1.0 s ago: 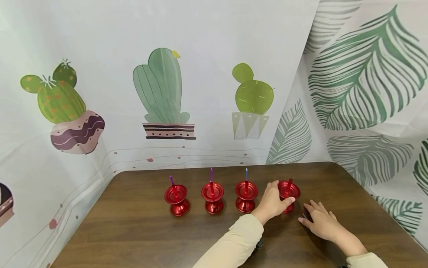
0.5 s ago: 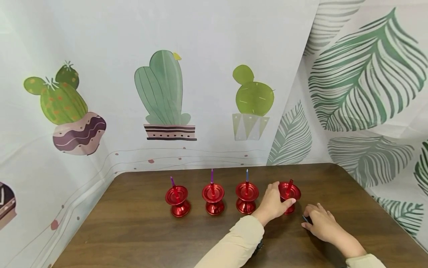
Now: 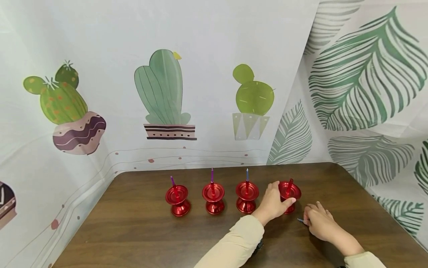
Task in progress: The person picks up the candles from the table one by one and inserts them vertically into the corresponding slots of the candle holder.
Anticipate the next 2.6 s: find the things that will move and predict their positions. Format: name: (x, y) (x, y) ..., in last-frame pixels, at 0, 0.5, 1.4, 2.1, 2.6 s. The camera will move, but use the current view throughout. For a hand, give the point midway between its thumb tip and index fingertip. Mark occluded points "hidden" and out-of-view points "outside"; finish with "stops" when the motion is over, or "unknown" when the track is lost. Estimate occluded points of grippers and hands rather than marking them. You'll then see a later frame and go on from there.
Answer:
thin blue candle: (302, 220) (304, 210) (302, 174) (293, 173) (291, 176)
right hand: (309, 223) (310, 212) (305, 177) (294, 170) (293, 174)

